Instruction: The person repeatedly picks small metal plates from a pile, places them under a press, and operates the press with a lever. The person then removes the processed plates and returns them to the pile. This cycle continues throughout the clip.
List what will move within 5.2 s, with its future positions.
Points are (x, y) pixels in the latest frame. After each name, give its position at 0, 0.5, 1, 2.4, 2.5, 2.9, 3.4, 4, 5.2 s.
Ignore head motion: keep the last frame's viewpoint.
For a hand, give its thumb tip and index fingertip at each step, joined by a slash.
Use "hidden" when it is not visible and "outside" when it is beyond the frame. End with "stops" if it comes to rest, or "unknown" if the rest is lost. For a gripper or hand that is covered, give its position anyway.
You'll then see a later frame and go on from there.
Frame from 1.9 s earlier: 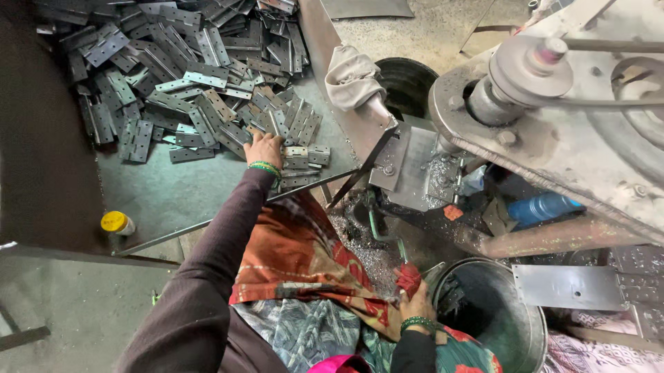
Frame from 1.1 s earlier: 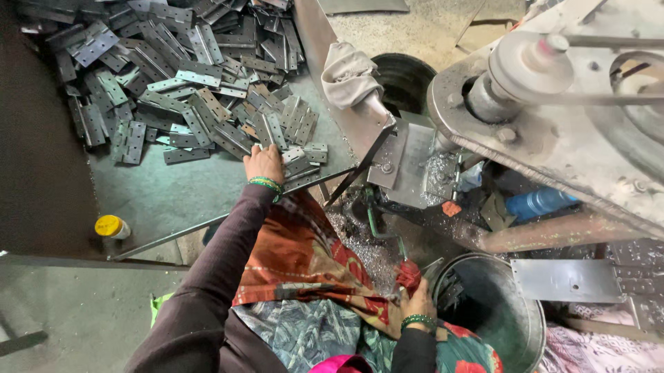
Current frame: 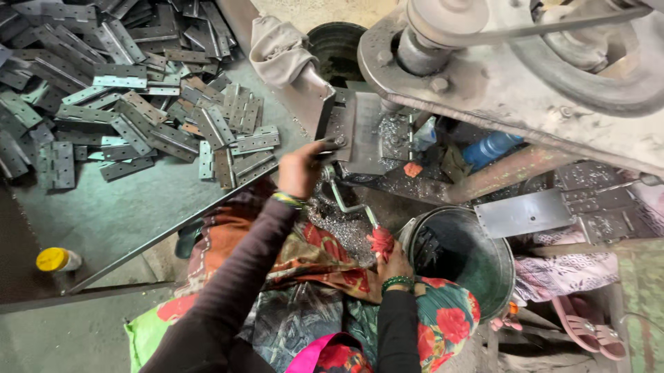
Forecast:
steel hinge plate: (328, 151) (366, 153) (368, 150) (364, 130) (365, 128) (366, 125) (364, 122) (370, 169) (364, 144)
left hand: (321, 159)/(324, 147) (358, 169)/(359, 156) (363, 169)/(362, 149) (358, 152)/(363, 134) (357, 152)/(364, 132) (359, 146)/(365, 131) (369, 155)/(363, 125) (367, 168)/(371, 148) (363, 166)/(357, 143)
right hand: (378, 253)/(394, 239) (380, 251)/(400, 236) (378, 250)/(396, 239) (386, 250)/(407, 234) (382, 254)/(400, 236) (387, 252)/(407, 233) (390, 253)/(404, 233) (378, 252)/(392, 240) (380, 257)/(397, 238)

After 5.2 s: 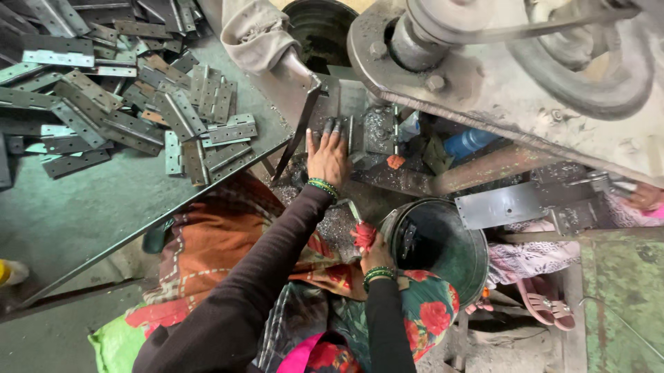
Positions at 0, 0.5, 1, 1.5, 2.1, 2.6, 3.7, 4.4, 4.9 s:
steel hinge plate: (347, 135) (349, 127) (348, 126) (349, 116) (349, 107) (350, 95) hidden hidden hidden
steel hinge plate: (205, 88) (205, 88) (205, 88) (205, 88) (205, 88) (205, 88) (205, 87) (343, 148) (350, 140)
left hand: (345, 158)/(340, 134) (345, 148)/(344, 131) (343, 155)/(344, 136) (346, 147)/(345, 125) (346, 138)/(347, 115) (349, 134)/(350, 114) (217, 113)/(193, 104) (342, 172)/(349, 158) (346, 159)/(342, 142)
right hand: (361, 248)/(377, 229) (366, 247)/(384, 227) (364, 247)/(379, 231) (364, 242)/(382, 225) (364, 246)/(378, 226) (367, 246)/(383, 227) (360, 244)/(373, 228) (360, 245)/(375, 226) (374, 241)/(392, 224)

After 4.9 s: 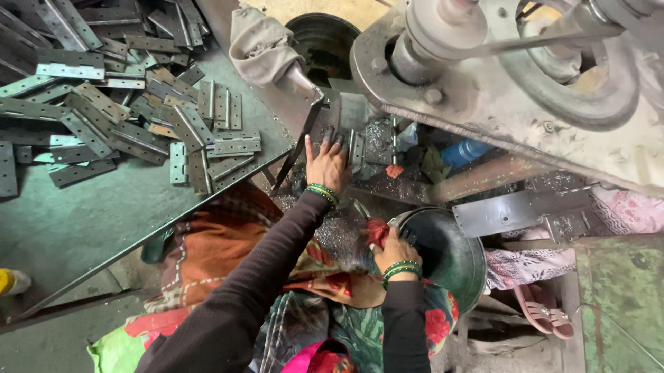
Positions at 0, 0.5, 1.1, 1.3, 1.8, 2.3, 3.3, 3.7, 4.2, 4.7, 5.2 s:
steel hinge plate: (351, 150) (351, 147) (350, 146) (351, 137) (349, 127) (351, 119) (349, 168) (351, 156) (349, 147) stops
left hand: (346, 168)/(342, 152) (340, 166)/(343, 150) (341, 168)/(342, 151) (346, 159)/(345, 140) (343, 152)/(346, 132) (344, 141)/(347, 125) (342, 182)/(349, 168) (356, 176)/(360, 159) (352, 172)/(342, 149) (344, 169)/(342, 153) (343, 167)/(344, 151)
right hand: (374, 249)/(392, 232) (373, 249)/(390, 230) (367, 252)/(386, 233) (365, 253)/(382, 232) (368, 253)/(386, 231) (373, 254)/(383, 231) (355, 249)/(372, 235) (355, 250)/(373, 235) (367, 245)/(388, 231) (367, 247)/(388, 231) (365, 251)/(384, 235)

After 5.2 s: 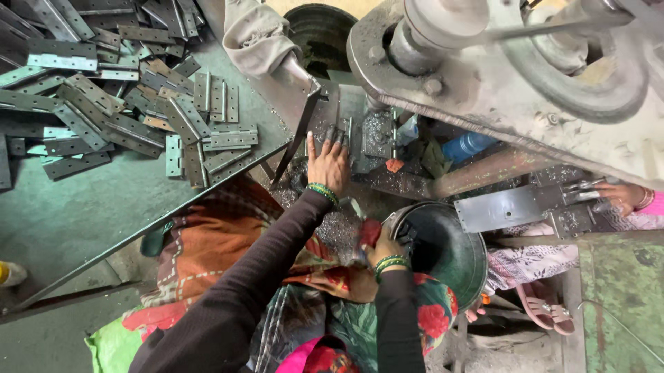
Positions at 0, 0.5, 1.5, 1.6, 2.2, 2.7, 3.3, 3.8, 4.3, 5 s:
steel hinge plate: (348, 137) (349, 129) (349, 109) (348, 110) hidden hidden hidden hidden hidden hidden
steel hinge plate: hidden hidden hidden hidden hidden hidden hidden (213, 163) (192, 161) (266, 171)
left hand: (343, 161)/(343, 145) (340, 161)/(342, 141) (345, 140)/(348, 118) (340, 149)/(347, 130) (308, 174)/(313, 155) (252, 136)/(248, 126) (225, 131)/(234, 122) (202, 151)/(192, 137) (214, 192)/(212, 164) (261, 181)/(254, 165)

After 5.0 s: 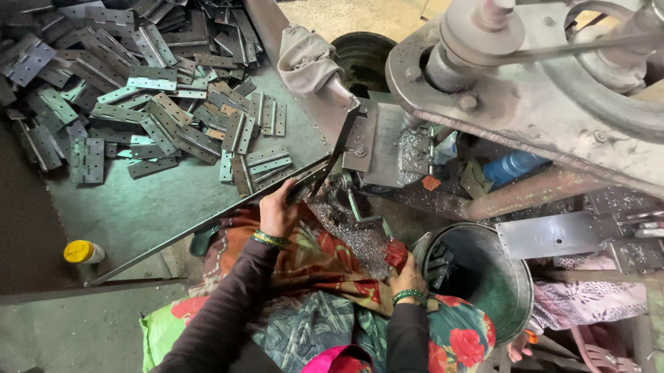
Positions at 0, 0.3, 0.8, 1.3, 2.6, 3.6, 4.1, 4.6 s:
steel hinge plate: (307, 182) (355, 146) (363, 167) (366, 165) (577, 173) hidden hidden hidden
steel hinge plate: hidden hidden hidden hidden (302, 202) (383, 174) (386, 155) (387, 160)
left hand: (302, 192)/(297, 176) (335, 188)/(346, 168) (350, 196)/(362, 175) (348, 192)/(358, 169) (309, 195)/(313, 192) (374, 197)/(373, 173) (386, 178)/(384, 155) (385, 179)/(384, 161)
right hand: (391, 269)/(408, 251) (391, 269)/(408, 251) (388, 268)/(408, 250) (361, 180)/(361, 184) (557, 199)/(545, 195) (395, 234)/(411, 239) (392, 261)/(415, 253) (396, 261)/(417, 257)

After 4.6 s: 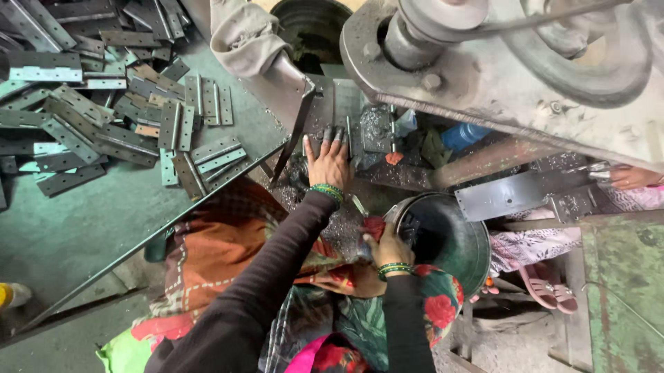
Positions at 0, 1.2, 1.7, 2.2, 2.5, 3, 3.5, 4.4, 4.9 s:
steel hinge plate: (347, 137) (346, 122) (347, 113) (346, 103) (345, 104) (343, 171) (344, 139) (346, 133) (344, 132)
left hand: (346, 157)/(343, 138) (336, 148)/(340, 131) (338, 132)/(344, 111) (343, 120)/(345, 105) (346, 128)/(342, 108) (335, 181)/(343, 165) (346, 154)/(349, 135) (338, 151)/(341, 136) (340, 152)/(341, 142)
right hand: (365, 238)/(385, 230) (359, 242)/(378, 227) (363, 242)/(382, 224) (365, 242)/(384, 222) (359, 241)/(378, 225) (360, 236)/(375, 220) (358, 239)/(374, 224) (367, 243)/(386, 222) (361, 242)/(380, 225)

